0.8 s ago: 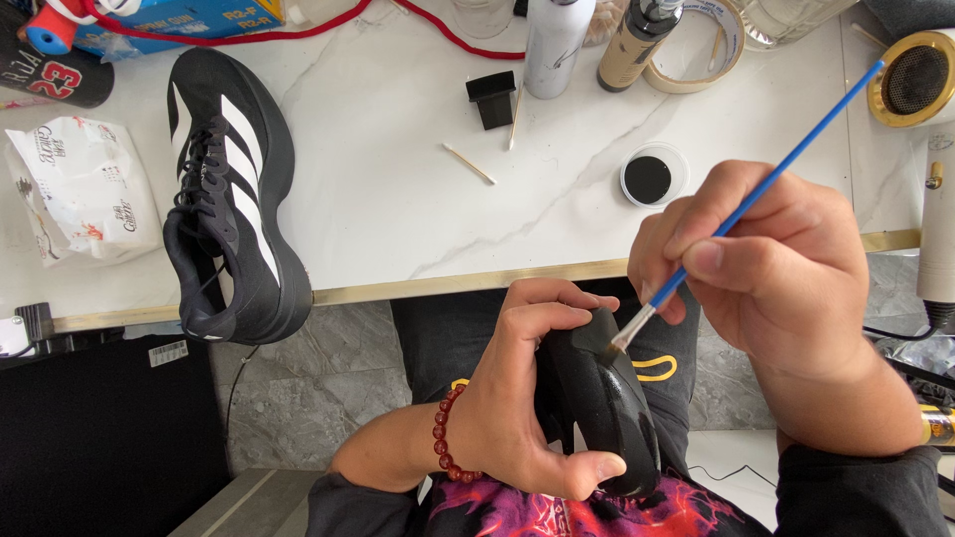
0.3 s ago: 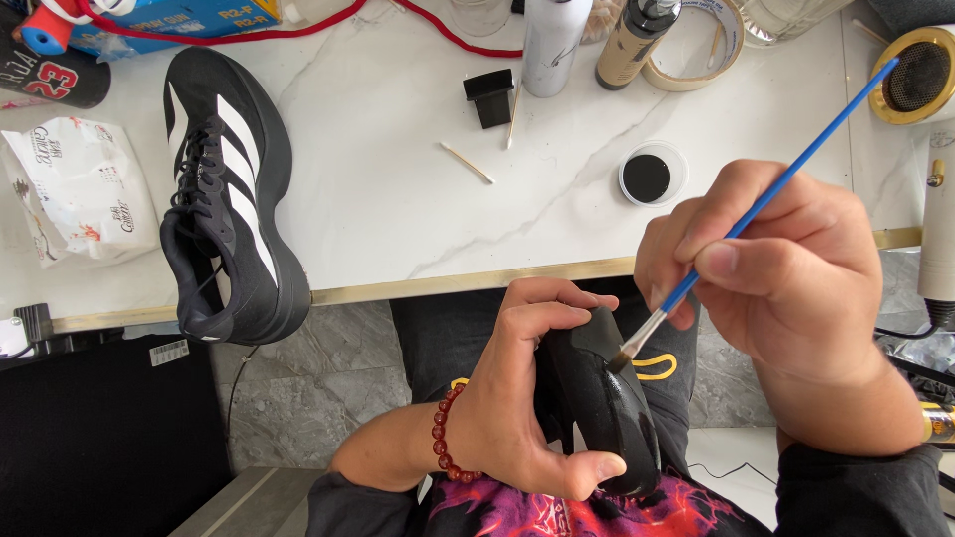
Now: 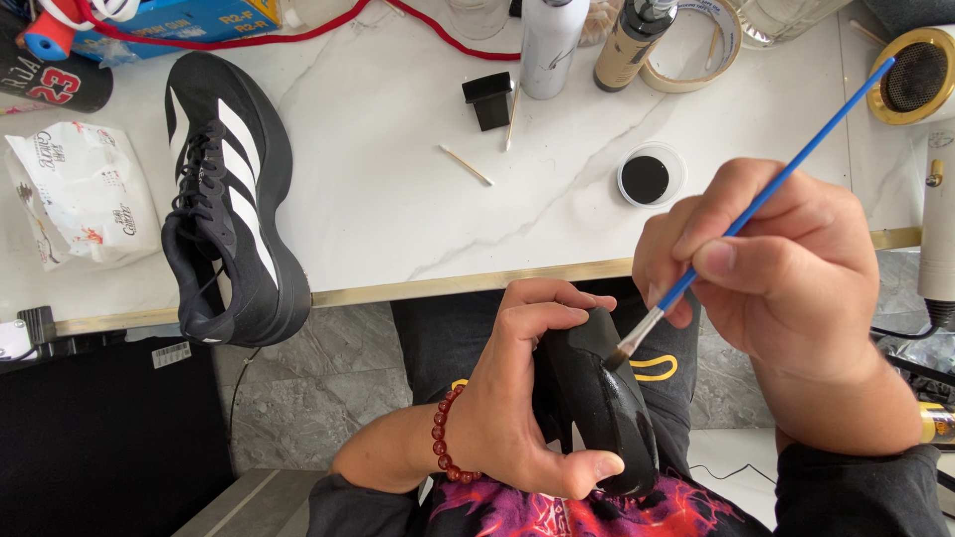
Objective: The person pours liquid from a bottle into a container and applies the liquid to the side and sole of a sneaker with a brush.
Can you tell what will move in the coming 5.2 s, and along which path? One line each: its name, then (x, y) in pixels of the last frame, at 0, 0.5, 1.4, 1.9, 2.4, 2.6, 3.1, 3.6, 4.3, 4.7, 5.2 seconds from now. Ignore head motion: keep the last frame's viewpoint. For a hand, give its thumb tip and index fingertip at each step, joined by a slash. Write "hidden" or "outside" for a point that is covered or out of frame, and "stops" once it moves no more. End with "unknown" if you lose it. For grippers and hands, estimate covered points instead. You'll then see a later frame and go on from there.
black sneaker with white stripes: (597, 403) (594, 402) (594, 408) (593, 404) (586, 391) (585, 389) (572, 382) (559, 372) (535, 354) (527, 342) (513, 332)
blue-handled paintbrush: (751, 210) (743, 223) (740, 210) (759, 200) (762, 209) (742, 206) (747, 218) (705, 197) (810, 162) (791, 238) (737, 152)
left hand: (611, 455)/(570, 319) (603, 453)/(566, 319) (595, 467)/(569, 323) (595, 460)/(567, 321) (591, 436)/(563, 306) (588, 433)/(561, 305) (566, 422)/(545, 295) (551, 403)/(536, 277) (518, 340)/(513, 237) (497, 300)/(494, 216) (475, 279)/(474, 204)
right hand: (722, 254)/(703, 250) (709, 281)/(690, 278) (702, 283)/(682, 280) (708, 273)/(692, 268) (710, 281)/(689, 278) (695, 281)/(677, 277) (696, 280)/(680, 280) (660, 263)/(650, 270) (780, 147)/(779, 138) (774, 235)/(781, 227) (738, 174)/(730, 145)

